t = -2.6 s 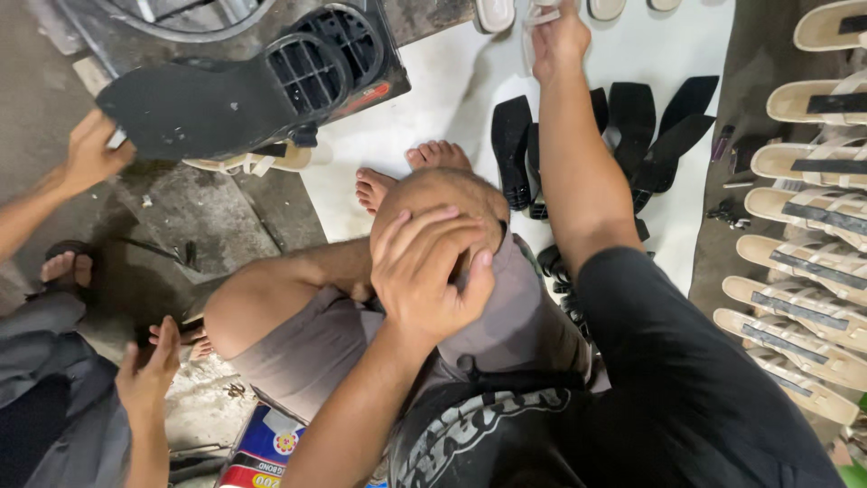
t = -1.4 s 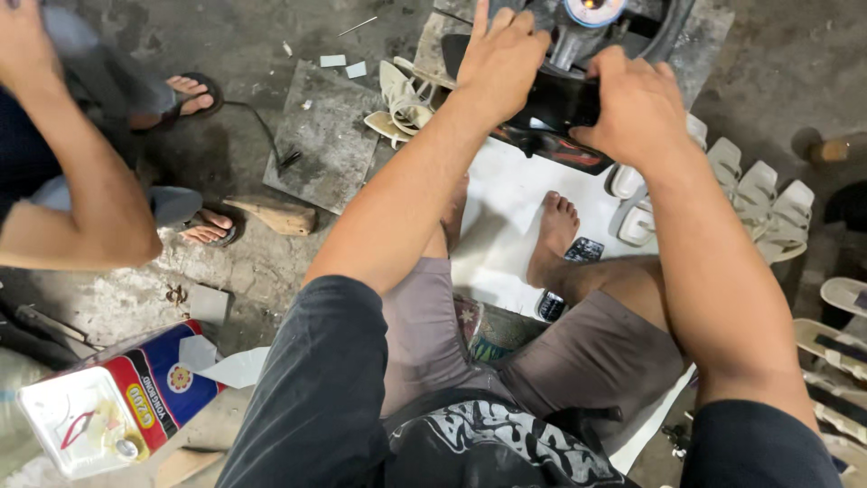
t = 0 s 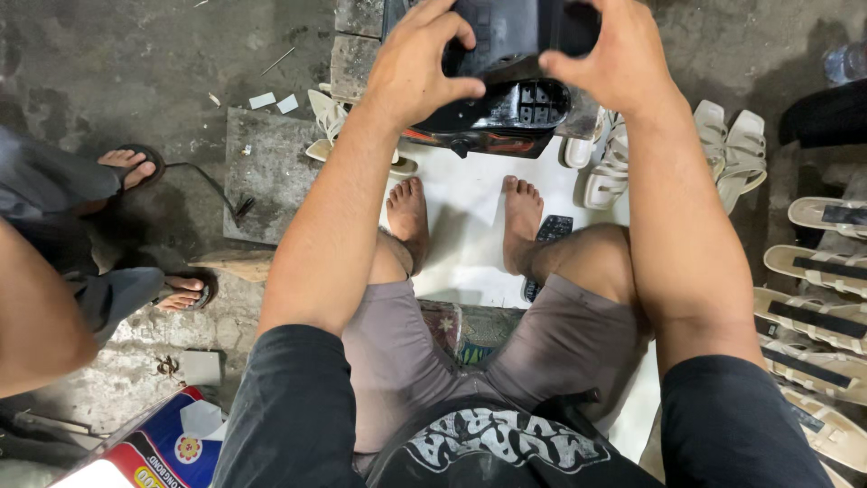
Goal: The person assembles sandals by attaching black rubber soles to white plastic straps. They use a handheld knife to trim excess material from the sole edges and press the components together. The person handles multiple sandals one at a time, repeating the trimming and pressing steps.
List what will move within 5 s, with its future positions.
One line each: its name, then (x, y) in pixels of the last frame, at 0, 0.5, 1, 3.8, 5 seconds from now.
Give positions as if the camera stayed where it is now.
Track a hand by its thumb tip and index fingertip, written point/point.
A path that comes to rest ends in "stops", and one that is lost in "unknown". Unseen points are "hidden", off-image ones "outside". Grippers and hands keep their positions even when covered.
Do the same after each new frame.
black rubber sole: (515, 34) (558, 168) (598, 292) (553, 306) (586, 451)
white strappy sandal: (349, 152) (349, 152) (369, 152) hidden (508, 351)

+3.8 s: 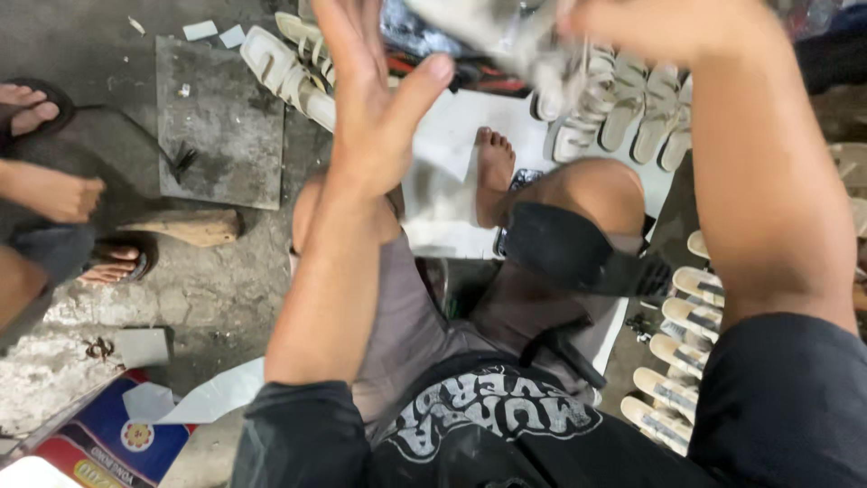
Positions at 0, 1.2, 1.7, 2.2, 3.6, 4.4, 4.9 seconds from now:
black rubber sole: (583, 252) (605, 390) (521, 428) (537, 421) (595, 364) (612, 384) (603, 451)
white strappy sandal: hidden (501, 351) (486, 393) (487, 379) (562, 303) (571, 305) (563, 356)
left hand: (472, 74)/outside (435, 331)/(468, 274) (455, 360)/(487, 306) (498, 373)/(501, 303) (541, 385)/(510, 313) (571, 360)/(536, 323) (564, 361)/(577, 339)

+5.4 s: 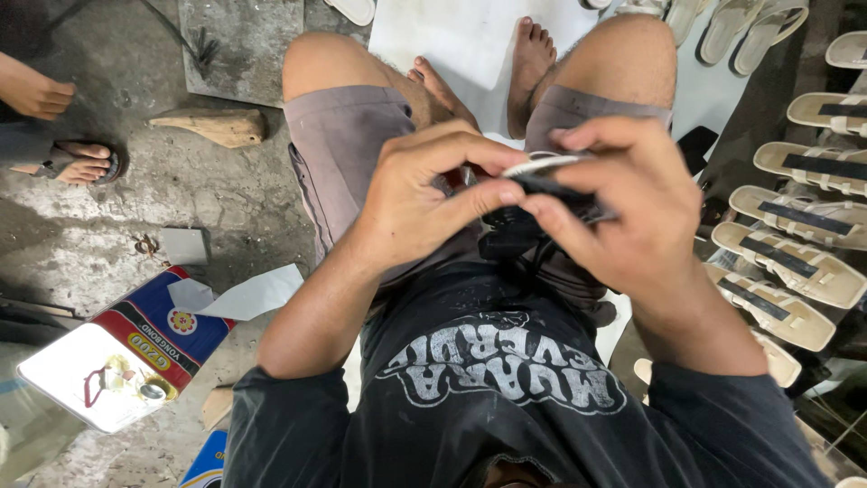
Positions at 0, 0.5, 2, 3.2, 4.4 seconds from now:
black rubber sole: (539, 210) (502, 191) (503, 170) (672, 197) (552, 192)
white strappy sandal: (535, 168) (500, 142) (501, 185) (652, 212) (532, 219)
left hand: (514, 191)/(517, 157) (470, 164)/(462, 144) (548, 203)/(542, 190) (650, 257)/(697, 190) (535, 250)/(515, 190)
right hand: (538, 201)/(567, 175) (545, 167)/(559, 158) (563, 212)/(581, 177) (728, 208)/(725, 170) (531, 222)/(548, 199)

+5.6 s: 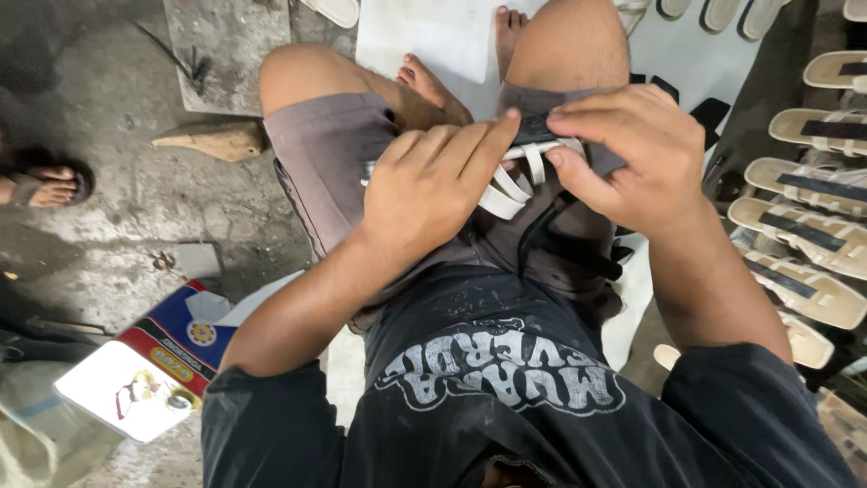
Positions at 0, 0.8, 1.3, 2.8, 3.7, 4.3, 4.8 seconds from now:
black rubber sole: (522, 133) hidden hidden (453, 191) (473, 206) (485, 219) (478, 223)
white strappy sandal: (512, 169) (456, 111) (462, 123) (432, 190) (453, 203) (466, 218) (461, 223)
black-handled knife: (576, 255) (576, 255) (576, 255) (576, 255) (567, 268) (565, 270) (560, 263)
left hand: (494, 162)/(506, 113) (414, 127)/(426, 95) (450, 132)/(452, 112) (457, 161)/(389, 66) (464, 270)/(453, 139) (472, 283)/(470, 167) (475, 270)/(476, 191)
right hand: (551, 150)/(560, 125) (515, 179)/(509, 148) (520, 163)/(505, 157) (490, 270)/(481, 219) (516, 270)/(513, 256) (514, 284)/(512, 271) (510, 285)/(504, 273)

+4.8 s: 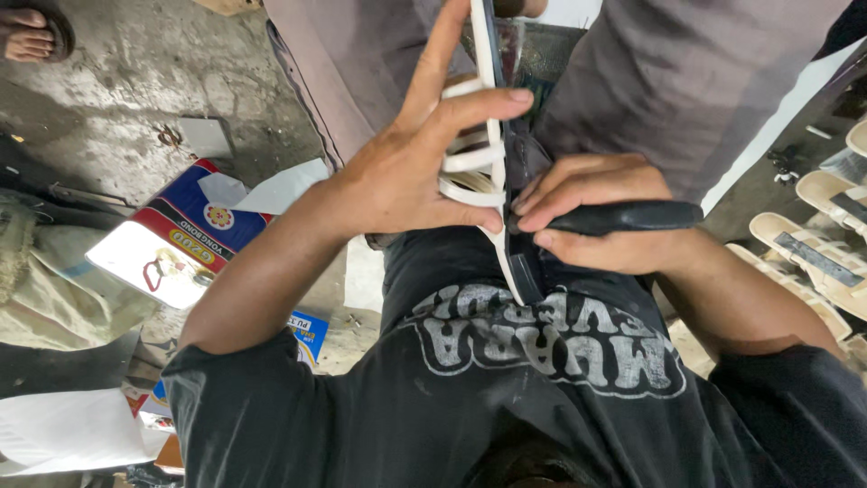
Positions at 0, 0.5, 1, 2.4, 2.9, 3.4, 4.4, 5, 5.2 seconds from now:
black rubber sole: (508, 156) (517, 155) (524, 163) (540, 97) (539, 121) (530, 127) (551, 144) (562, 129) (542, 147)
white strappy sandal: (485, 156) (488, 162) (489, 166) (504, 97) (502, 110) (493, 111) (516, 142) (509, 129) (507, 144)
black-handled knife: (612, 217) (640, 209) (666, 198) (790, 187) (744, 223) (726, 169) hidden hidden (747, 259)
left hand: (497, 215)/(512, 111) (504, 198)/(520, 124) (495, 199)/(523, 109) (526, 154)/outside (522, 147)/outside (509, 170)/(500, 6) (523, 109)/(527, 83) (538, 189)/(554, 35) (539, 201)/(578, 63)
right hand: (540, 238)/(534, 222) (544, 228)/(538, 212) (545, 219)/(541, 202) (577, 152)/(579, 129) (567, 156)/(571, 135) (576, 164)/(572, 144) (625, 140)/(627, 110) (632, 202)/(631, 170) (593, 187)/(586, 167)

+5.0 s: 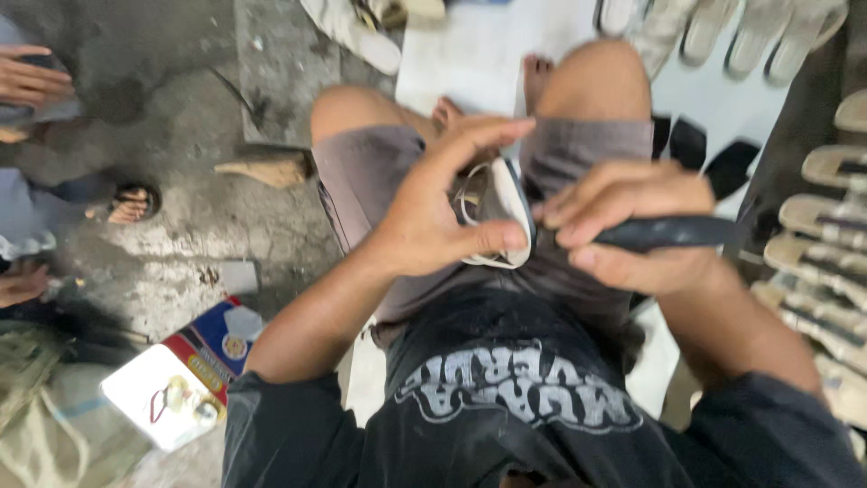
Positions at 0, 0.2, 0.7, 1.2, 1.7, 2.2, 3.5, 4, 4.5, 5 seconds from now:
black rubber sole: (526, 210) (519, 229) (517, 274) (520, 284) (538, 271) hidden (511, 204) (515, 204) (517, 208) (528, 216)
white strappy sandal: (496, 210) (496, 227) (483, 270) (487, 280) (499, 280) (519, 229) (494, 203) (494, 212) (496, 215) (505, 222)
black-handled knife: (648, 233) (616, 239) (603, 270) (605, 263) (625, 245) (636, 282) (599, 284) (607, 285) (610, 282) (616, 286)
left hand: (514, 244)/(517, 164) (519, 264)/(535, 182) (512, 298)/(539, 254) (513, 291)/(540, 254) (531, 279)/(545, 232) (513, 211)/(453, 139) (510, 283)/(482, 153) (506, 289)/(485, 188) (507, 292)/(495, 199) (511, 292)/(516, 205)
right hand: (574, 256)/(570, 236) (557, 259)/(551, 246) (559, 285)/(553, 278) (561, 278)/(553, 270) (573, 262)/(564, 243) (564, 262)/(577, 233) (549, 295)/(550, 283) (556, 299)/(556, 285) stops

